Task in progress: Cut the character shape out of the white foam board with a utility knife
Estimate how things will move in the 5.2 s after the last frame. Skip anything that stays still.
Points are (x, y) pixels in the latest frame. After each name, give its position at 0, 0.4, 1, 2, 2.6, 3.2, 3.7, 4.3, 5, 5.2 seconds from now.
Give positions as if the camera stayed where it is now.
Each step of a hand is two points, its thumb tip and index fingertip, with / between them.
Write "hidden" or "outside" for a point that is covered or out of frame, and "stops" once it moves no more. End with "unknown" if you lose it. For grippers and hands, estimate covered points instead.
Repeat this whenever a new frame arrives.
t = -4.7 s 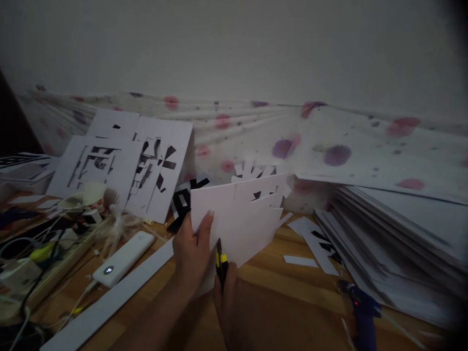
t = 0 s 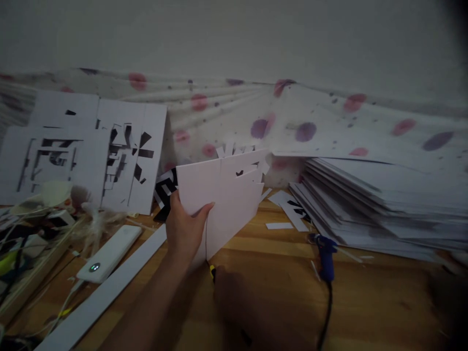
white foam board sheet: (221, 203) (218, 202) (214, 213) (202, 210) (221, 249) (232, 230) (228, 248) (226, 256) (232, 265) (233, 267)
yellow and black utility knife: hidden (244, 271) hidden hidden hidden (286, 235) (286, 235) (286, 235) (269, 230) (268, 229)
white foam offcut strip: hidden hidden hidden hidden hidden (196, 228) (266, 208) (279, 208) stops
left hand: (210, 203)/(185, 189) (202, 197)/(180, 187) (187, 194)/(169, 184) (166, 191)/(145, 187) unknown

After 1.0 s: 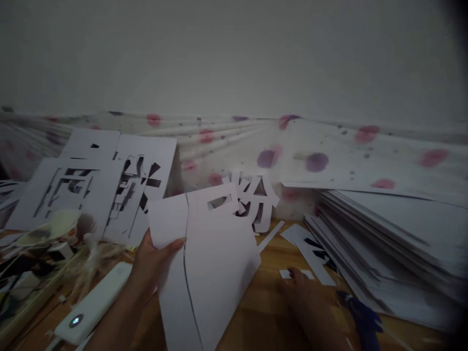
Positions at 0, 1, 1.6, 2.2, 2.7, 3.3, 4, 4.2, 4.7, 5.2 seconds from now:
white foam board sheet: (214, 261) (203, 252) (223, 302) (236, 284) (231, 306) (229, 315) (235, 333) (237, 333) (239, 329) (243, 338)
yellow and black utility knife: hidden hidden hidden (304, 314) (304, 314) (304, 314) (281, 301) (279, 298) (281, 294) (277, 292)
white foam offcut strip: hidden hidden hidden (195, 272) (278, 248) (294, 248) (295, 252) stops
left hand: (185, 238)/(168, 222) (164, 231)/(144, 224) unknown
right hand: (281, 278)/(283, 271) (253, 228)/(259, 234) (244, 250)/(254, 255) (227, 307)/(225, 310) (269, 265)/(270, 273) (286, 274)/(294, 258) (284, 296)/(288, 287) (281, 298)/(284, 291) (281, 300)/(282, 294) (283, 296)/(283, 297)

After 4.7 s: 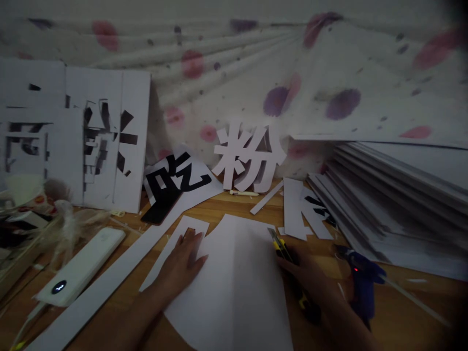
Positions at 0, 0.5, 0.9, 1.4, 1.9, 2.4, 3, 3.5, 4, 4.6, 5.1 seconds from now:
white foam board sheet: (234, 283) (238, 292) (248, 290) stops
yellow and black utility knife: (292, 273) (288, 273) (225, 227) (198, 223) (200, 227) (200, 228) (198, 229) (199, 227) (198, 229) stops
left hand: (203, 256)/(201, 234) (199, 271)/(204, 255) (235, 291)/(236, 259) (243, 295)/(238, 261) (243, 294)/(238, 261) (242, 293)/(238, 261) (241, 291)/(237, 259) stops
right hand: (278, 256)/(278, 249) (280, 253)/(278, 252) (249, 245)/(249, 243) (232, 242)/(232, 245) (234, 243)/(234, 246) (234, 243)/(234, 245) (231, 244)/(232, 245) (232, 241)/(232, 242) (231, 243)/(232, 245) stops

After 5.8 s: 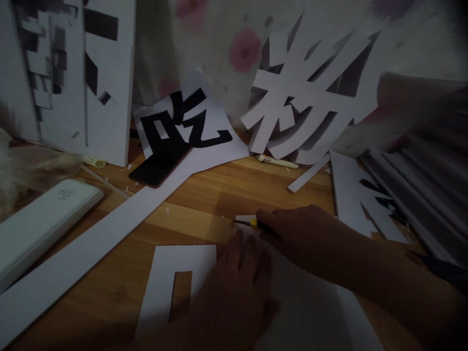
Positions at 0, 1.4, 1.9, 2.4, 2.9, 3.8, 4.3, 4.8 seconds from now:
yellow and black utility knife: (260, 225) (259, 226) (262, 226) (266, 226) (278, 231) (289, 238) (297, 242) (331, 251)
left hand: (278, 303)/(267, 250) (277, 304)/(268, 252) (277, 302)/(266, 252) (274, 298)/(267, 251) (273, 294)/(268, 253) stops
right hand: (266, 228)/(271, 234) (267, 229)/(266, 231) (271, 232)/(267, 230) (276, 232)/(272, 235) (290, 237)/(283, 236) (301, 246)/(293, 240) (309, 252)/(299, 242) (331, 263)/(332, 258)

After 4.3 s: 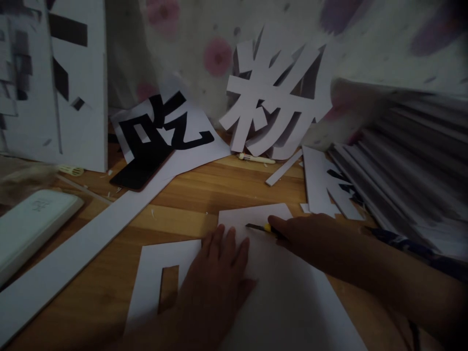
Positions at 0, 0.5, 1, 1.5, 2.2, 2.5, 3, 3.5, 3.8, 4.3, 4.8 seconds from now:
yellow and black utility knife: (273, 230) (299, 233) (315, 221) (248, 216) (245, 218) (250, 220) (268, 226) (277, 231) (257, 220) (251, 221) (258, 221)
left hand: (252, 277)/(247, 242) (252, 275)/(248, 242) (245, 268)/(227, 218) (248, 274)/(240, 240) stops
right hand: (283, 237)/(276, 230) (299, 243)/(301, 239) (317, 228)/(318, 226) (254, 224)/(256, 222) (250, 224)/(249, 221) (255, 226)/(252, 221) (272, 233)/(268, 225) (282, 239)/(282, 232) (260, 226)/(263, 222) (252, 228)/(254, 224) (259, 227)/(259, 222)

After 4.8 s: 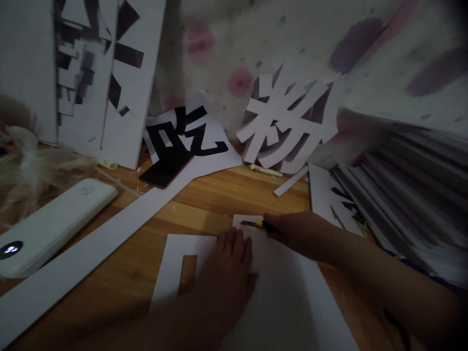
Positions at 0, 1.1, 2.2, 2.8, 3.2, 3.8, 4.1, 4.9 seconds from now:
white foam board sheet: (266, 289) (266, 289) (254, 321) (241, 300) (245, 297) (248, 302) (252, 307) (233, 313)
yellow and black utility knife: (267, 225) (290, 244) (355, 315) (348, 310) (335, 280) (311, 250) (317, 255) (316, 258)
left hand: (256, 272)/(249, 240) (257, 272)/(253, 241) (232, 236)/(238, 223) (231, 229)/(223, 201) (230, 236)/(237, 215) (246, 263)/(249, 218) (239, 290)/(245, 236) (171, 252)/(184, 217)
right hand: (268, 231)/(268, 226) (290, 251)/(293, 248) (330, 274)/(329, 281) (323, 269)/(317, 271) (317, 262)/(310, 255) (295, 232)/(292, 232) (300, 228)/(297, 234) (298, 233)/(297, 237)

